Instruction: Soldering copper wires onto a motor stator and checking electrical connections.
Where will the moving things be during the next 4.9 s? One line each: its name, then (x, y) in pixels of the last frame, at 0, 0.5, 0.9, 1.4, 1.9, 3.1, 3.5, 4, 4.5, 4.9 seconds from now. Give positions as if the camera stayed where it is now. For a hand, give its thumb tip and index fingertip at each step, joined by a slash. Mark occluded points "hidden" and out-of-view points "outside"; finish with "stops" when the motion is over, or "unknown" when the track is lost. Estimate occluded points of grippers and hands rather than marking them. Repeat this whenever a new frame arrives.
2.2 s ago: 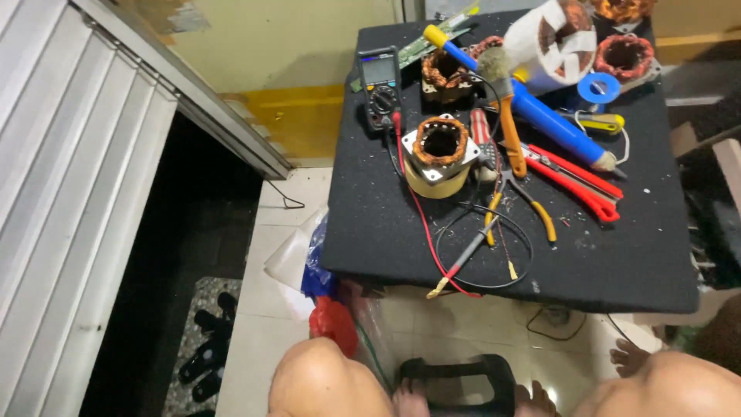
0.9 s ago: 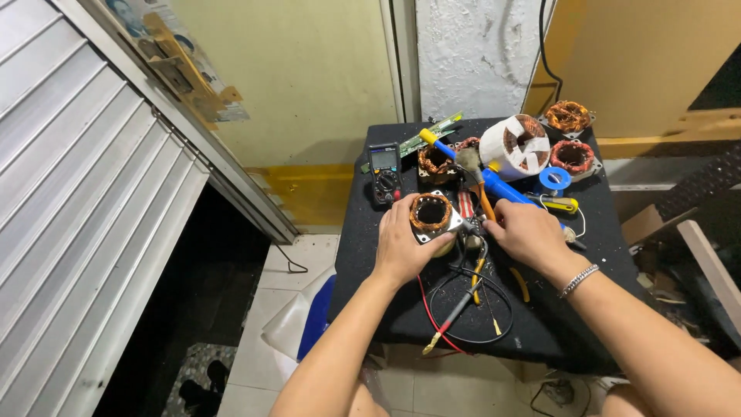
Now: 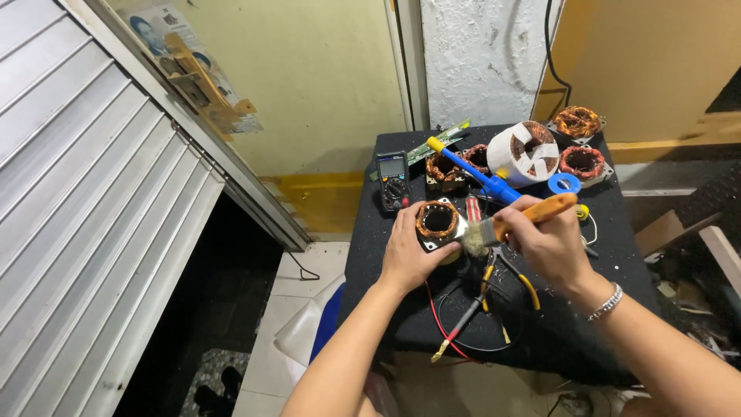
copper-wound stator with square metal frame: (439, 224) (434, 224) (433, 223) (437, 224) (425, 208) (430, 227) stops
paintbrush with orange handle: (518, 220) (450, 202) (449, 205) (480, 179) (483, 196) (460, 188) stops
grey multimeter probe with red lead: (469, 315) (469, 315) (469, 315) (469, 315) (469, 315) (469, 315) (471, 318) (407, 236) (390, 226) (386, 218)
grey multimeter probe with black lead: hidden hidden hidden hidden hidden hidden (478, 225) (499, 126) (537, 146) (496, 199)
left hand: (458, 248)/(424, 203) (456, 248)/(423, 204) (452, 248)/(421, 207) (455, 249)/(424, 205) (448, 230)/(408, 198) (404, 240)/(390, 250) (479, 336)/(454, 321) (412, 244)/(419, 238) (383, 226)/(401, 203) (387, 220)/(391, 203)
right hand: (504, 213)/(497, 225) (440, 195)/(446, 211) (436, 202)/(440, 217) (468, 169)/(463, 174) (497, 210)/(473, 204) (433, 250)/(420, 201) (461, 242)/(469, 225) (516, 149)/(505, 127) (541, 129)/(491, 162) (454, 219)/(445, 210)

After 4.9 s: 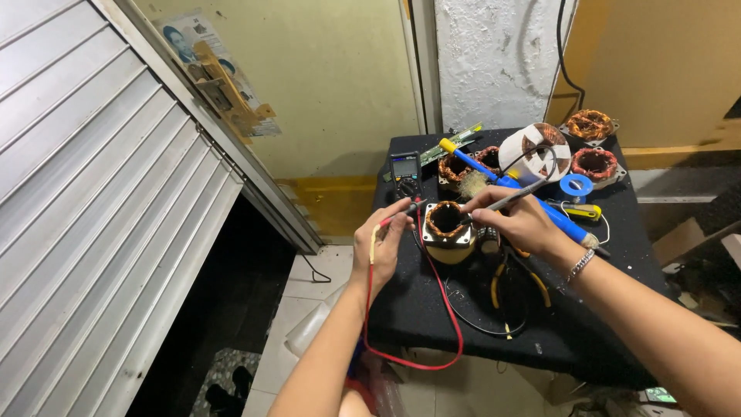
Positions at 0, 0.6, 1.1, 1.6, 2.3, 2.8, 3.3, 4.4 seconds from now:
grey multimeter probe with red lead: (402, 213) (411, 218) (411, 216) (410, 209) (407, 204) (404, 201) (429, 221) (448, 243)
grey multimeter probe with black lead: (509, 198) (498, 210) (499, 207) (482, 207) (477, 214) stops
left hand: (402, 214)/(406, 198) (410, 216)/(417, 212) (415, 215)/(422, 208) (410, 205)/(419, 207) (404, 194)/(415, 202) (402, 191)/(411, 201) (446, 218)/(439, 215) (453, 235)/(448, 222)
right hand: (468, 215)/(459, 207) (466, 229)/(462, 228) (466, 226)/(464, 226) (456, 209)/(452, 199) (448, 216)/(443, 209) stops

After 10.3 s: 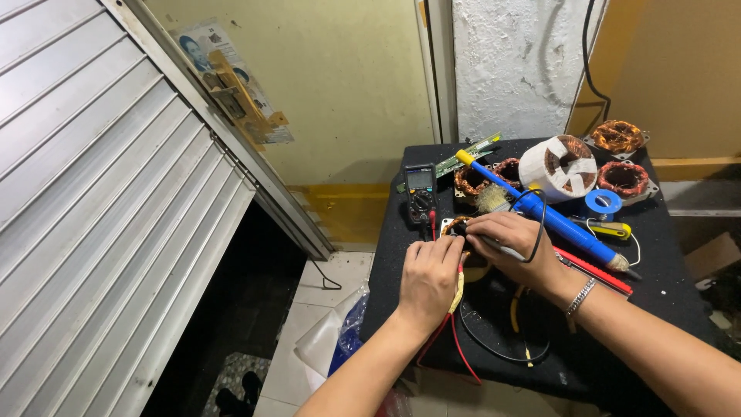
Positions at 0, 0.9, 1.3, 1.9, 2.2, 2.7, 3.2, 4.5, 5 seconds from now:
grey multimeter probe with red lead: (460, 258) (458, 254) (460, 252) (454, 255) (453, 250) (455, 253) (456, 252) (444, 242) (478, 254)
grey multimeter probe with black lead: (501, 248) (498, 278) (508, 287) (529, 276) (524, 252) (508, 247) (540, 231) (615, 198) (574, 239)
left hand: (465, 253)/(462, 238) (462, 252)/(457, 238) (464, 254)/(460, 240) (461, 250)/(460, 237) (461, 246)/(457, 233) (462, 248)/(458, 233) (464, 248)/(460, 234) (460, 241)/(457, 237) (478, 256)/(480, 228)
right hand: (467, 234)/(466, 234) (464, 236)/(467, 236) (465, 235)/(468, 234) (477, 227)/(475, 225) (478, 221)/(477, 220) (479, 220)/(488, 224) (495, 199)/(503, 219) (540, 187)/(562, 188) (574, 199)/(577, 200)

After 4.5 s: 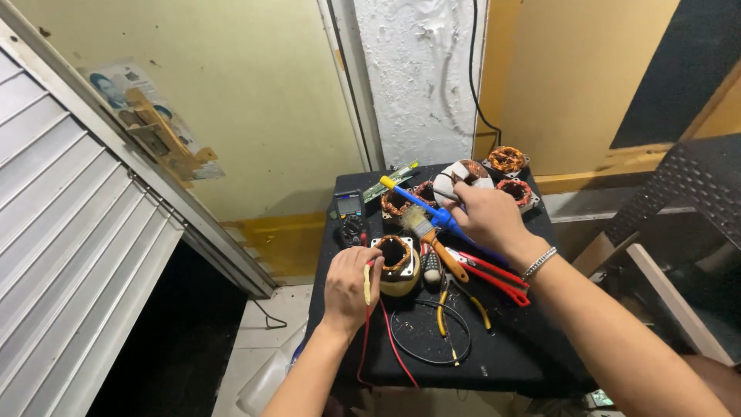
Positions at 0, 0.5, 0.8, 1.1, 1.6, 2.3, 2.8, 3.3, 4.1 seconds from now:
copper-wound stator with square metal frame: (394, 255) (394, 255) (394, 257) (394, 258) (374, 230) (374, 238) (370, 240) (371, 240) (366, 208)
paintbrush with orange handle: (435, 244) (435, 244) (435, 244) (423, 233) (434, 229) (421, 208) (445, 196) (395, 228) (404, 227)
grey multimeter probe with red lead: (372, 262) (402, 269) (417, 314) stops
grey multimeter probe with black lead: (461, 204) (466, 241) (466, 248) (465, 255) (463, 268) stops
left hand: (383, 258)/(380, 255) (399, 270)/(398, 245) (407, 275)/(379, 237) (418, 283)/(376, 234) (390, 235)/(365, 228) (347, 222)/(372, 227) (348, 221)/(365, 227) (347, 216)/(373, 228) (328, 187)/(377, 193)
right hand: (444, 205)/(462, 204) (477, 213)/(481, 214) (441, 238)/(436, 239) (441, 255)/(444, 241) (446, 232)/(452, 229) (428, 186)/(436, 181) (437, 198)/(457, 211) (384, 212)/(378, 214) (400, 204)/(407, 228)

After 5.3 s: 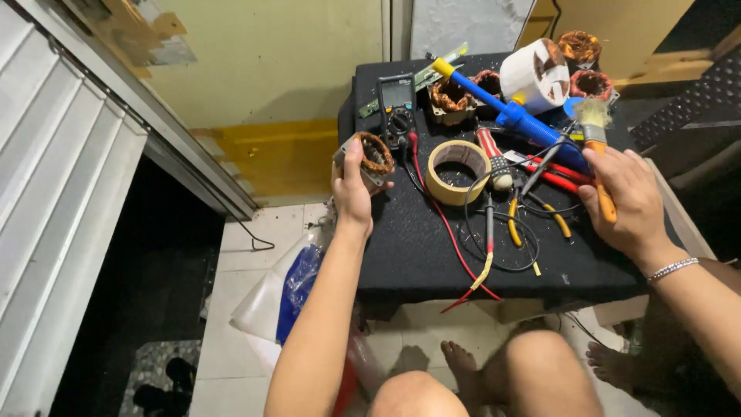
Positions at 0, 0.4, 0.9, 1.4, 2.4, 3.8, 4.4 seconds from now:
copper-wound stator with square metal frame: (367, 160) (366, 159) (394, 169) (421, 177) (406, 184) (412, 152) (395, 151)
paintbrush with orange handle: (597, 159) (587, 166) (604, 167) (628, 181) (506, 129) (470, 170) (517, 141)
left hand: (357, 145)/(374, 146) (362, 141)/(378, 152) (404, 156)/(377, 158) (457, 185)/(394, 161) (394, 168)/(377, 153) (405, 135)/(393, 116) (360, 139)/(375, 128)
right hand: (582, 187)/(587, 154) (576, 193)/(581, 161) (586, 194)/(591, 163) (602, 200)/(610, 171) (500, 112)/(482, 126) (449, 178)/(437, 161) (511, 144)/(499, 127)

